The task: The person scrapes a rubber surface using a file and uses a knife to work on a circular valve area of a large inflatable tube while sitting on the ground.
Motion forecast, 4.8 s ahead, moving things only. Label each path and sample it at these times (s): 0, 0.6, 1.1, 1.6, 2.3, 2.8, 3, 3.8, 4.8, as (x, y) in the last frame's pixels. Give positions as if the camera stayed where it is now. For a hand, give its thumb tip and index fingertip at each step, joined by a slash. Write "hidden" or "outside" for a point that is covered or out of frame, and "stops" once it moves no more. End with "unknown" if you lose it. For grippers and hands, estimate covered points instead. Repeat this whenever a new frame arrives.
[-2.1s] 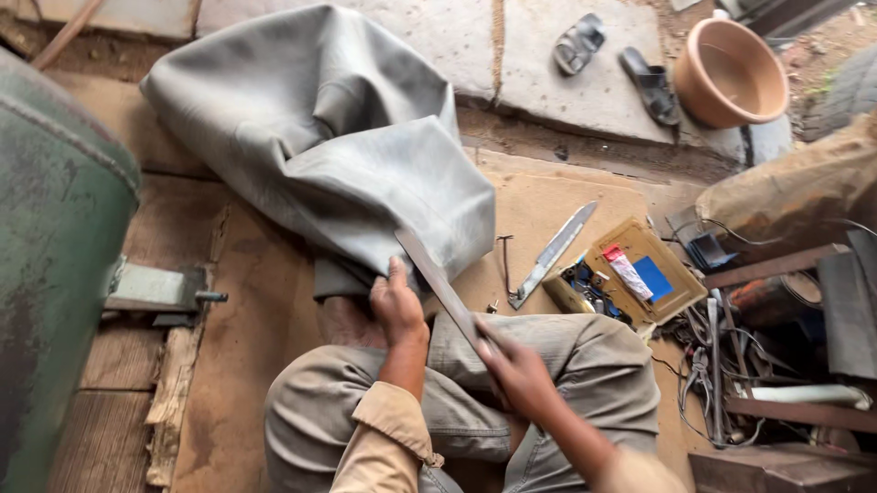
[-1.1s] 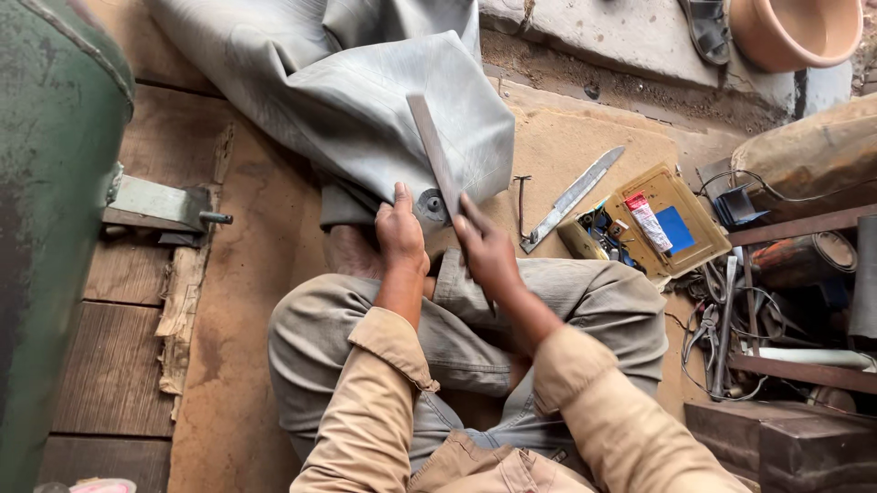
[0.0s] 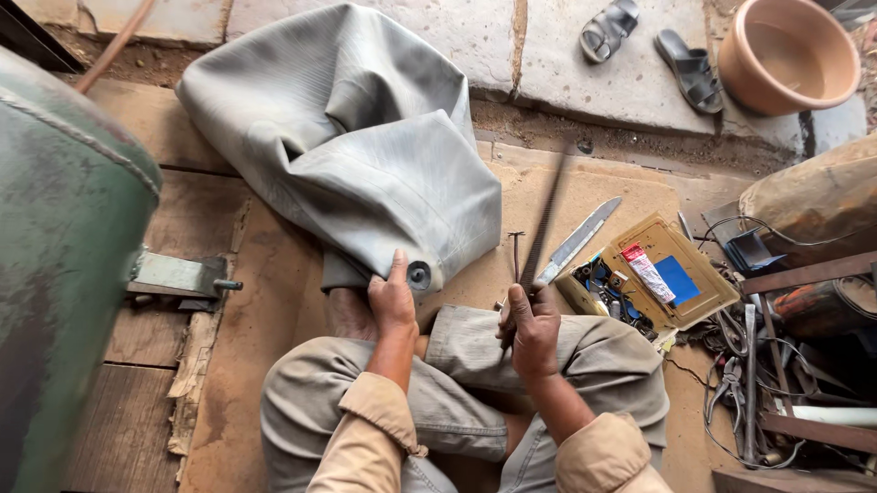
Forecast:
flat metal rasp file: (539, 244) (447, 290) (455, 280) (459, 276) (460, 277) (467, 279) (469, 279) (461, 275) (452, 285)
grey rubber inner tube: (349, 141) (362, 148) (352, 142) (356, 145) (350, 154) (357, 160) (358, 164) (350, 148) (349, 149)
left hand: (397, 251)/(402, 257) (378, 264)/(383, 267) (392, 249)/(386, 259) (411, 247)/(389, 258) (379, 256)/(393, 258) (383, 267)/(398, 263) (385, 267)/(398, 266) (389, 246)/(401, 256) (410, 282)/(407, 265)
right hand: (512, 292)/(508, 295) (442, 334)/(453, 323) (447, 313)/(448, 305) (451, 307)/(451, 298) (454, 318)/(458, 306) (456, 318)/(460, 313) (457, 320)/(461, 314) (447, 305)/(451, 290) (476, 314)/(459, 328)

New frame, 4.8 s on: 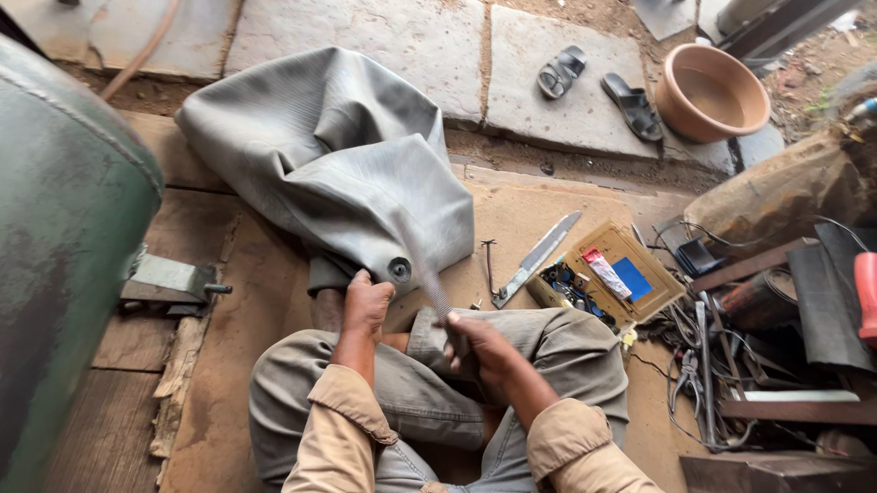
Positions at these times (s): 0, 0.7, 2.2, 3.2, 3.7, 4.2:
flat metal rasp file: (432, 288) (450, 329) (427, 271) (450, 324) (446, 242) (451, 276)
grey rubber inner tube: (337, 164) (338, 167) (344, 178) (348, 178) (349, 182) (360, 210)
left hand: (393, 286)/(390, 271) (399, 283)/(398, 266) (407, 283)/(409, 271) (412, 280)/(413, 271) (407, 267)/(411, 266) (406, 265)/(412, 276)
right hand: (454, 313)/(439, 328) (476, 362)/(473, 377) (439, 302)/(436, 325) (461, 341)/(459, 370) (451, 267)/(448, 286) (464, 308)/(464, 325)

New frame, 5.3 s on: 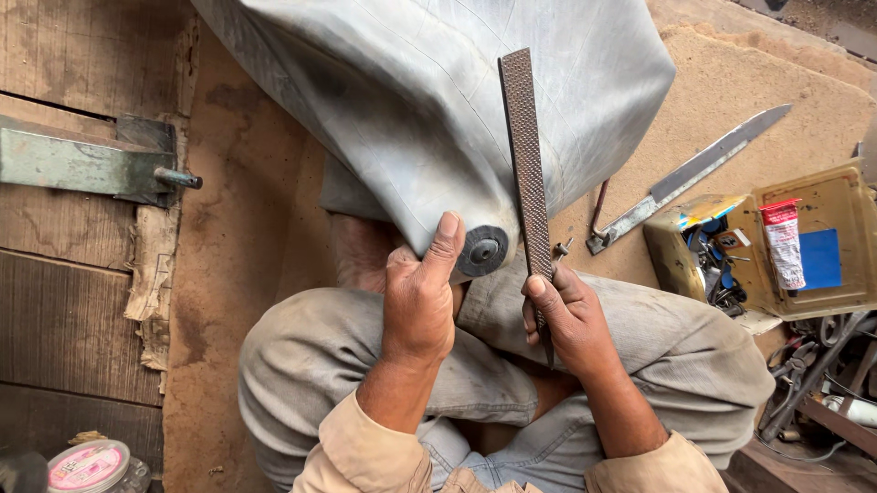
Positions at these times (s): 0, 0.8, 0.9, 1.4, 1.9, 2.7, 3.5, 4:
flat metal rasp file: (532, 201) (532, 202) (528, 203) (546, 283) (533, 166) (545, 233) (543, 307) (541, 216)
grey rubber inner tube: (445, 85) (438, 71) (434, 71) (431, 69) (422, 55) (426, 53) (424, 36) (425, 62)
left hand: (447, 219)/(473, 228) (455, 200)/(472, 200) (457, 200)/(473, 200) (469, 204)/(490, 211) (472, 192)/(492, 212) (475, 189)/(476, 185) (471, 183)/(481, 183) (471, 181)/(478, 181)
right hand: (536, 281)/(528, 293) (537, 270)/(532, 288) (535, 272)/(532, 289) (578, 355)/(578, 375) (543, 242)/(540, 270) (553, 289)/(554, 320) (551, 347)/(548, 369) (548, 276)/(548, 305)

